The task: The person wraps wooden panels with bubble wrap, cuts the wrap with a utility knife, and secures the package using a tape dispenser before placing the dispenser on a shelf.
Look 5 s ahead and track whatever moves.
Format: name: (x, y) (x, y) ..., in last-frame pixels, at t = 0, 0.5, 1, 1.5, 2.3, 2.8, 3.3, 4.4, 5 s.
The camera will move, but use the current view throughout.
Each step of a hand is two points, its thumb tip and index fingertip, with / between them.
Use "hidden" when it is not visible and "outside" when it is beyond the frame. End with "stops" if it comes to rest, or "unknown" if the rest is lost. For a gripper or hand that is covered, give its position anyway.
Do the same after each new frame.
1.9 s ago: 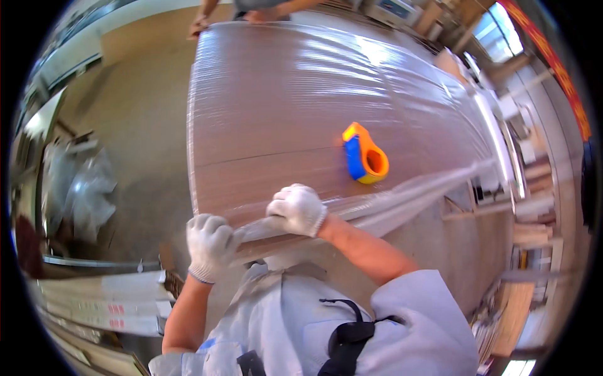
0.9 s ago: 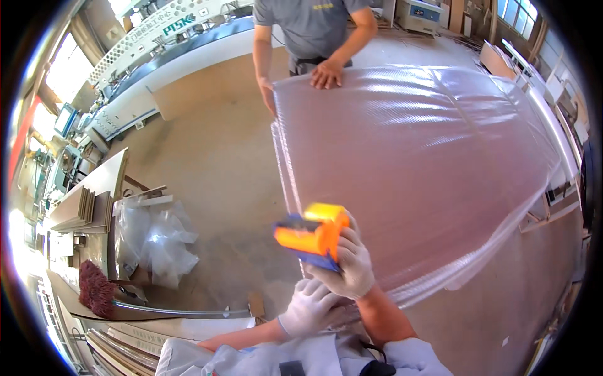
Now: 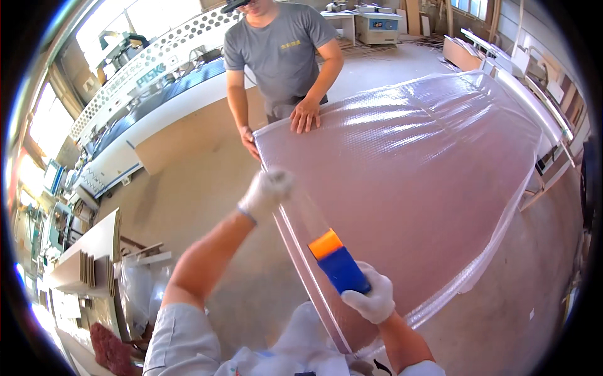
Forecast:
orange and blue tape dispenser: (338, 263) (339, 258) (343, 261) (336, 257) (358, 272) (396, 363) (426, 344) (538, 286) hidden
clear bubble wrap sheet: (400, 193) (400, 193) (400, 193) (400, 193) (437, 243) (428, 252) (471, 224) (414, 130) (414, 130)
left hand: (291, 181)/(293, 188) (237, 123)/(234, 130) (256, 121)/(249, 118) (259, 132)/(261, 121) (369, 327)/(365, 327) (352, 322)/(347, 305) (373, 321)/(369, 296) (515, 226)/(515, 217) (546, 224)/(543, 223)
right hand: (344, 294)/(348, 276) (344, 287)/(354, 265) (345, 294)/(357, 274) (338, 285)/(347, 270) (356, 280)/(355, 278) (398, 373)/(403, 367) (380, 363)/(386, 351) (537, 288)/(535, 291) (536, 296)/(533, 302)

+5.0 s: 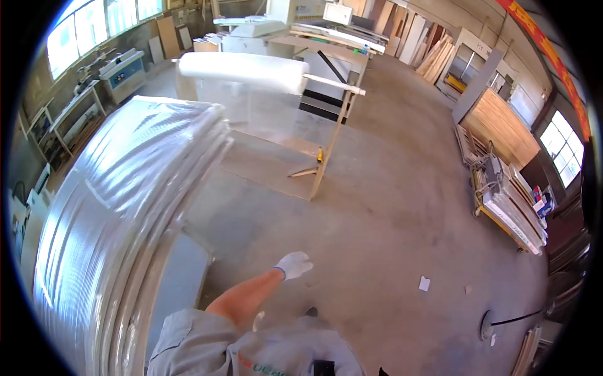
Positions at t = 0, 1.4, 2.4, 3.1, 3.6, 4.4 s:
yellow utility knife: (320, 155) (262, 274) outside hidden hidden hidden
left hand: (309, 265)/(307, 260) (266, 286)/(266, 291) outside outside unknown
right hand: (351, 368)/(353, 372) (369, 225)/(373, 224) outside unknown

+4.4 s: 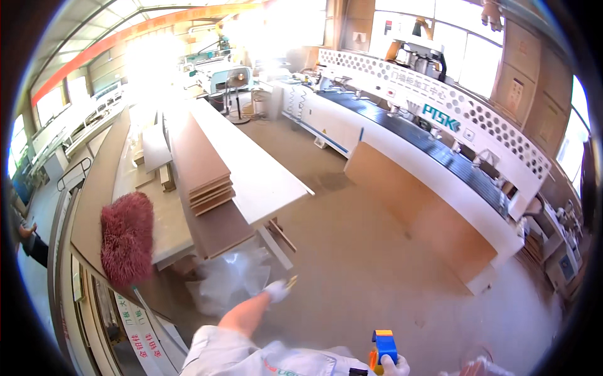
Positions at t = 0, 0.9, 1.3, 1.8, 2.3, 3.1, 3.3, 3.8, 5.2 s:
orange and blue tape dispenser: (383, 349) (367, 170) (352, 144) (304, 101) (293, 89) (289, 81) (290, 84) (289, 87) (268, 96)
yellow utility knife: (290, 283) (323, 132) (321, 108) (294, 94) (297, 81) (295, 75) (295, 76) (294, 80) (300, 91)
left hand: (289, 290)/(287, 288) (321, 146)/(322, 148) (321, 119)/(323, 122) (294, 105)/(293, 106) (294, 93)/(293, 94) (287, 87)/(288, 89) (289, 86)/(291, 88) (292, 87)/(291, 88) (269, 95)/(269, 97)
right hand: (385, 355)/(386, 354) (369, 168)/(372, 171) (352, 141)/(351, 142) (304, 101)/(304, 106) (294, 87)/(294, 90) (292, 82)/(292, 83) (293, 84)/(293, 85) (292, 87)/(292, 90) (301, 96)/(301, 97)

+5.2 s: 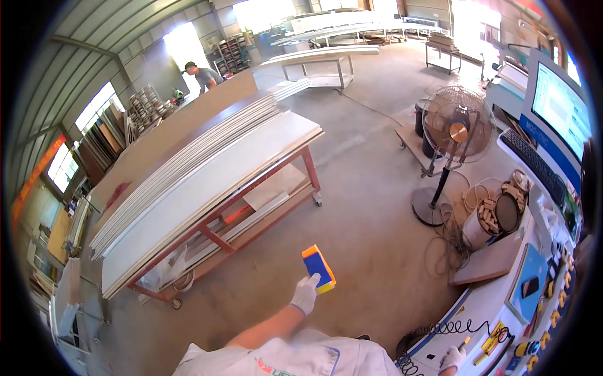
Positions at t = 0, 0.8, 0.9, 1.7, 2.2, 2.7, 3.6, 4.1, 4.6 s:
orange and blue tape dispenser: (318, 269) (348, 249) (346, 246) (347, 230) (377, 240) (435, 275) (492, 363) (496, 355) (370, 248)
yellow utility knife: (464, 345) (475, 373) stops
left hand: (317, 273)/(323, 273) (344, 254)/(349, 256) (343, 252)/(348, 254) (342, 229)/(347, 235) (374, 242)/(377, 247) (429, 276)/(430, 279) (397, 314)/(399, 312) (326, 307)/(325, 310) (258, 342)/(258, 342)
right hand: (452, 348)/(455, 346) (459, 356)/(466, 356) (464, 350)/(468, 349) (567, 138)/(577, 127) unknown

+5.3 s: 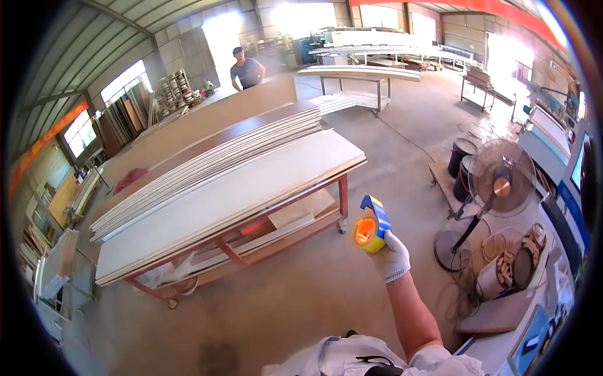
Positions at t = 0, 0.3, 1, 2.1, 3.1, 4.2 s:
orange and blue tape dispenser: (372, 227) (380, 203) (429, 192) (427, 125) (372, 84) (317, 69)
left hand: (281, 365)/(279, 367) (288, 339)/(291, 341) (315, 250)/(312, 252) (393, 73)/(393, 73) (362, 60)/(361, 61) (299, 64)/(300, 65)
right hand: (388, 232)/(375, 221) (395, 207)/(384, 201) (439, 191)/(431, 188) (432, 123)/(429, 125) (374, 82)/(372, 85) (317, 69)/(317, 71)

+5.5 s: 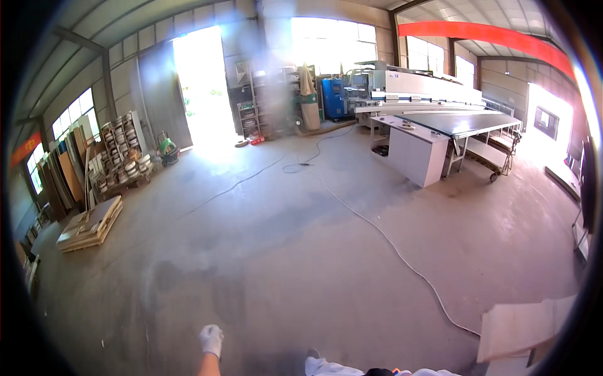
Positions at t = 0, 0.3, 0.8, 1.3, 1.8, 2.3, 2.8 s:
orange and blue tape dispenser: (396, 371) (340, 297) (348, 244) (357, 202) (356, 155) (356, 145) (372, 133)
left hand: (217, 329)/(219, 330) (255, 342)/(256, 343) (243, 219)/(243, 221) (291, 205)/(290, 207) (314, 160)/(313, 162) (356, 146)/(354, 149) (371, 135)/(369, 135)
right hand: outside (339, 302)/(344, 304) (346, 248)/(351, 252) (354, 202)/(359, 206) (356, 154)/(357, 157) (366, 137)/(368, 140) (368, 161)/(366, 162)

